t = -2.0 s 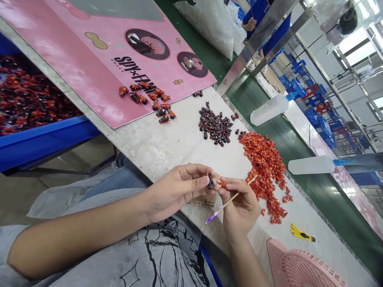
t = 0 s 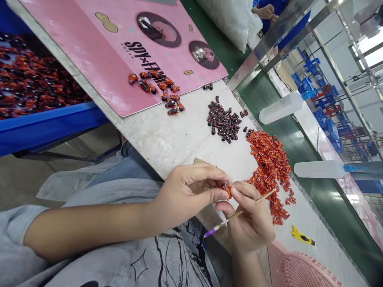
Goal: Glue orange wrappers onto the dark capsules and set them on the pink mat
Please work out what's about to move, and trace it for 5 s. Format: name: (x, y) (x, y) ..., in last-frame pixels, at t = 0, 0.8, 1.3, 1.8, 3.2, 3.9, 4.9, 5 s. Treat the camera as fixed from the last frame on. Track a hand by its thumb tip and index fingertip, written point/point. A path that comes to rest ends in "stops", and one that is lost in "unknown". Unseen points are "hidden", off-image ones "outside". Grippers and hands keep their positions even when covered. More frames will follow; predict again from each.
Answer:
wooden glue stick with purple end: (239, 213) (246, 221) (246, 222) (274, 211) (230, 180) (254, 197) (230, 185) (247, 188)
dark capsule: (224, 190) (229, 200) (237, 208) (228, 181) hidden hidden hidden hidden
orange wrapper: (228, 191) (232, 203) (236, 203) (227, 176) hidden hidden hidden hidden
dark capsule: hidden hidden hidden hidden (210, 155) (214, 189) stops
left hand: (230, 193)/(235, 184) (239, 203)/(230, 194) (247, 201)/(234, 200) (232, 178)/(223, 172) (212, 157)/(211, 154) (222, 191)/(214, 182) stops
right hand: (217, 202)/(229, 190) (221, 202)/(231, 200) (228, 199)/(231, 204) (284, 205)/(254, 175) (213, 178)/(210, 185) (231, 188)/(221, 192) (217, 181)/(213, 188) (226, 179)/(220, 187)

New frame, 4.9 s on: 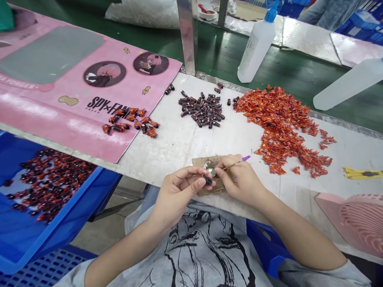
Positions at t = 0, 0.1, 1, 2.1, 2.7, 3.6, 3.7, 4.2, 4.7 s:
wooden glue stick with purple end: (232, 165) (248, 160) (250, 163) (286, 147) (273, 146) (229, 198) (232, 198) (226, 203) (227, 209)
dark capsule: (208, 181) (207, 180) (209, 182) (206, 182) (203, 182) (201, 181) (200, 180) (205, 181) (206, 192)
orange wrapper: hidden hidden hidden hidden hidden (210, 176) (212, 176) (209, 180) (210, 192)
left hand: (211, 178)/(208, 175) (211, 179)/(208, 174) (212, 183)/(209, 175) (209, 182)/(206, 177) (204, 181)/(203, 177) (201, 177)/(206, 174) (198, 175)/(205, 172) (214, 182)/(207, 175) (202, 183)/(211, 195)
right hand: (217, 168)/(217, 176) (221, 163)/(221, 173) (219, 167)/(219, 177) (272, 125)/(275, 138) (277, 136)/(269, 134) (210, 183)/(209, 174) (212, 183)/(209, 174) (213, 188)/(206, 180) (213, 188)/(204, 197)

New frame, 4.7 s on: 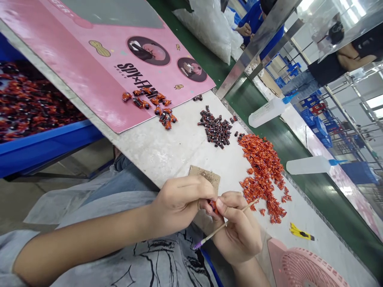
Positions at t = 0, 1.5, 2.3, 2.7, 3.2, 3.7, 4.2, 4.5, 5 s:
wooden glue stick with purple end: (224, 225) (233, 234) (233, 218) (228, 213) (229, 220) (231, 225) (232, 225) (233, 227) (230, 228)
dark capsule: (211, 204) (224, 216) (220, 191) (222, 192) (223, 206) (224, 211) (222, 215) stops
orange wrapper: (214, 206) (232, 214) (226, 191) (226, 191) (229, 205) (230, 209) (228, 214) stops
left hand: (210, 195)/(218, 209) (218, 214)/(218, 222) (215, 196)/(220, 185) (211, 190)/(218, 193) (214, 208)/(217, 210) (213, 212)/(219, 214) (213, 220)/(213, 224) (212, 221)/(214, 229) (212, 220)/(210, 229)
right hand: (213, 203)/(211, 208) (222, 221)/(211, 220) (218, 196)/(213, 187) (212, 202)/(214, 181) (213, 212)/(210, 202) (215, 215)/(212, 203) (210, 219)/(211, 211) (216, 219)/(210, 212) (212, 220)/(210, 212)

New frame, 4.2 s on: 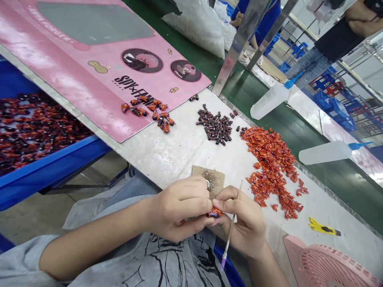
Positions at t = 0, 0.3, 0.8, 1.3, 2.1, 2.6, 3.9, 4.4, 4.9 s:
wooden glue stick with purple end: (232, 223) (232, 225) (230, 226) (231, 227) (234, 201) (259, 193) (233, 181) (235, 179) (238, 193)
dark capsule: (211, 214) (212, 216) (211, 215) (212, 216) (187, 135) hidden (171, 112) stops
orange wrapper: (217, 212) (216, 214) (216, 213) (218, 214) (192, 137) hidden (175, 111) stops
dark capsule: hidden hidden hidden hidden hidden hidden (194, 175) (196, 180) (202, 188)
left hand: (212, 219)/(212, 223) (211, 220)/(213, 228) (211, 219)/(209, 228) (211, 219)/(211, 226) (187, 140)/(190, 140) (197, 124)/(197, 122) (199, 176)/(196, 170) (202, 181)/(198, 175) (210, 187)/(205, 180)
right hand: (209, 218)/(209, 209) (214, 218)/(208, 211) (211, 219)/(208, 211) (210, 221)/(207, 209) (222, 184)/(222, 173) (244, 174)/(225, 163) (212, 178)/(212, 187) (216, 175)/(214, 182) (213, 188)/(211, 191)

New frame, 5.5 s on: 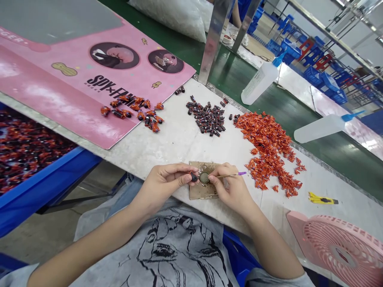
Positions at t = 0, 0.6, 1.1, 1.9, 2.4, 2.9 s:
wooden glue stick with purple end: (229, 175) (240, 182) (295, 188) (250, 187) (250, 205) (247, 258)
dark capsule: (194, 177) (202, 184) (194, 178) hidden hidden (198, 192)
left hand: (200, 177)/(197, 170) (204, 185)/(206, 180) (200, 179)/(196, 171) unknown
right hand: (210, 174)/(210, 183) (213, 178)/(208, 185) (273, 163)/(256, 162) (248, 170)/(245, 172) unknown

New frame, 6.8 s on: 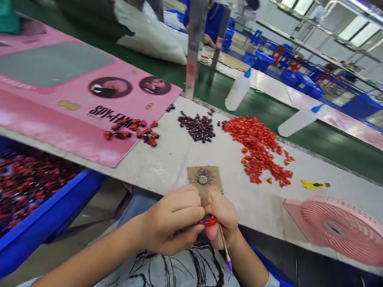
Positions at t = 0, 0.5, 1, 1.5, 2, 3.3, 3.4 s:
wooden glue stick with purple end: (224, 242) (221, 219) (231, 209) (238, 215) (211, 213) (247, 199) (249, 202)
dark capsule: (204, 221) (190, 205) (171, 170) (159, 175) (174, 199) hidden hidden
orange wrapper: (210, 222) (195, 204) (176, 168) (155, 172) (181, 199) hidden hidden
left hand: (205, 220)/(207, 228) (190, 201)/(186, 215) (174, 167)/(169, 176) (156, 166)/(148, 181) (176, 200)/(176, 209) (153, 119)/(154, 114) (172, 120)/(174, 116)
right hand: (211, 239)/(204, 225) (210, 232)/(198, 206) (233, 200)/(208, 186) (236, 193)/(212, 184) (189, 221)/(186, 200) (255, 186)/(234, 171) (253, 184)/(233, 176)

